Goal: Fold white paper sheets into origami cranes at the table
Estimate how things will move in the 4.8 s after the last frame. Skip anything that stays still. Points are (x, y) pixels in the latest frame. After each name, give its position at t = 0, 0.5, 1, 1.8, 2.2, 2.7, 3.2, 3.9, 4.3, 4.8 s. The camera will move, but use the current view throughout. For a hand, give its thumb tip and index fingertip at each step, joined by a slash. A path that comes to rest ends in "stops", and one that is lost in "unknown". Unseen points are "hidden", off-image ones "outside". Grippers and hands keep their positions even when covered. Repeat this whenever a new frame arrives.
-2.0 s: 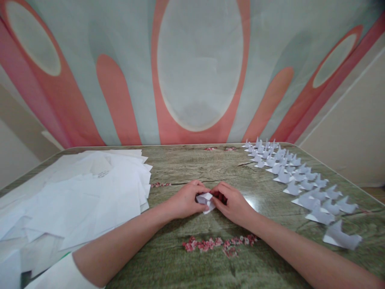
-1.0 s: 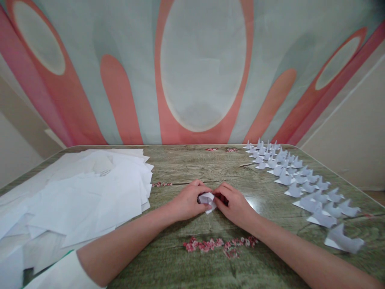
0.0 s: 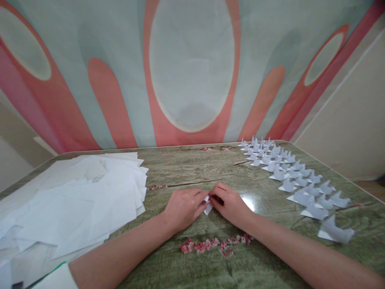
left hand: (206, 204)/(209, 197) (205, 203)/(208, 198) (206, 204)/(210, 199) (211, 207)/(210, 200) (208, 204)/(208, 204) (208, 204)/(207, 205) (210, 206)/(208, 202) (204, 206)/(208, 199) (205, 209)/(210, 201) (203, 213)/(211, 200)
right hand: (212, 197)/(208, 200) (212, 198)/(208, 200) (212, 198)/(209, 202) (213, 199)/(211, 202) (212, 199)/(208, 201) (212, 198)/(209, 201) (212, 198)/(209, 202) (213, 200)/(208, 201) (217, 200)/(209, 200) (221, 198)/(208, 198)

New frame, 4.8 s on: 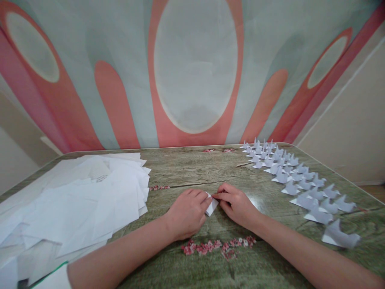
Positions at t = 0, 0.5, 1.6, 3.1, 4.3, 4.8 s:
left hand: (206, 214)/(213, 202) (205, 215)/(212, 205) (216, 217)/(213, 202) (202, 210)/(204, 212) (205, 209)/(213, 201) (206, 210)/(213, 199)

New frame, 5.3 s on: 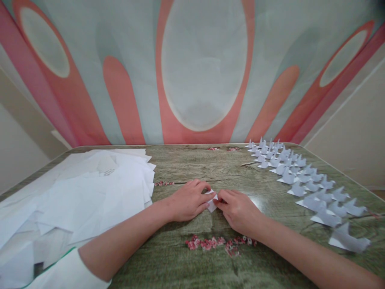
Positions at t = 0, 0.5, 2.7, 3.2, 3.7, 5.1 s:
left hand: (210, 206)/(217, 197) (210, 205)/(218, 196) (212, 199)/(216, 189) (212, 200)/(217, 189) (208, 194)/(215, 188) (206, 190)/(212, 186)
right hand: (219, 205)/(218, 209) (218, 216)/(216, 217) unknown

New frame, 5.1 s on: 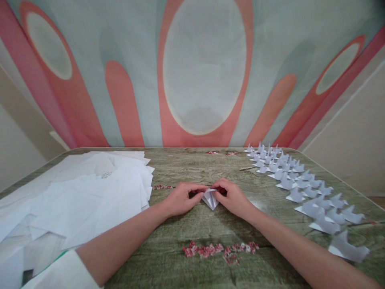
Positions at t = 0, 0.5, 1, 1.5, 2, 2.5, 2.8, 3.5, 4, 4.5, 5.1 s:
left hand: (204, 195)/(211, 191) (204, 195)/(210, 191) (203, 197)/(210, 191) (204, 197)/(204, 196) (205, 198)/(205, 199) (205, 197)/(206, 199) (205, 197)/(206, 198) (206, 197)/(206, 199) (206, 198)/(206, 199) (209, 197)/(210, 191) (210, 194)/(209, 192)

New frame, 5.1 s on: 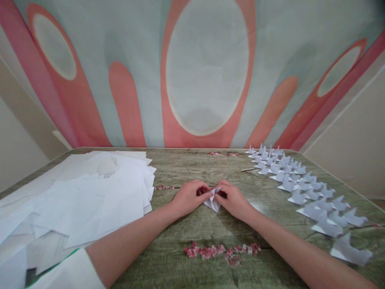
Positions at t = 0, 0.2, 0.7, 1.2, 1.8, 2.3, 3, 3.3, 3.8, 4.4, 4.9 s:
left hand: (212, 195)/(210, 193) (212, 194)/(210, 194) (210, 194)/(210, 194) (207, 198)/(209, 194) (208, 196)/(210, 195) (208, 197)/(204, 197) (204, 196)/(207, 195) (204, 195)/(205, 196) stops

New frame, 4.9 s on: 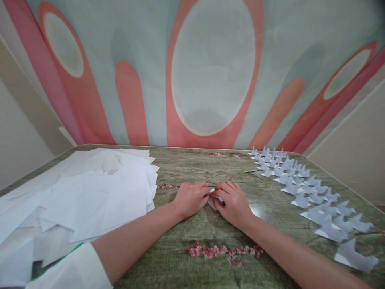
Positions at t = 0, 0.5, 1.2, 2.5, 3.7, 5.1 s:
left hand: (209, 196)/(206, 198) (209, 196)/(205, 198) (209, 197)/(205, 197) (206, 196)/(204, 198) (207, 203)/(210, 201) (204, 221)/(214, 213)

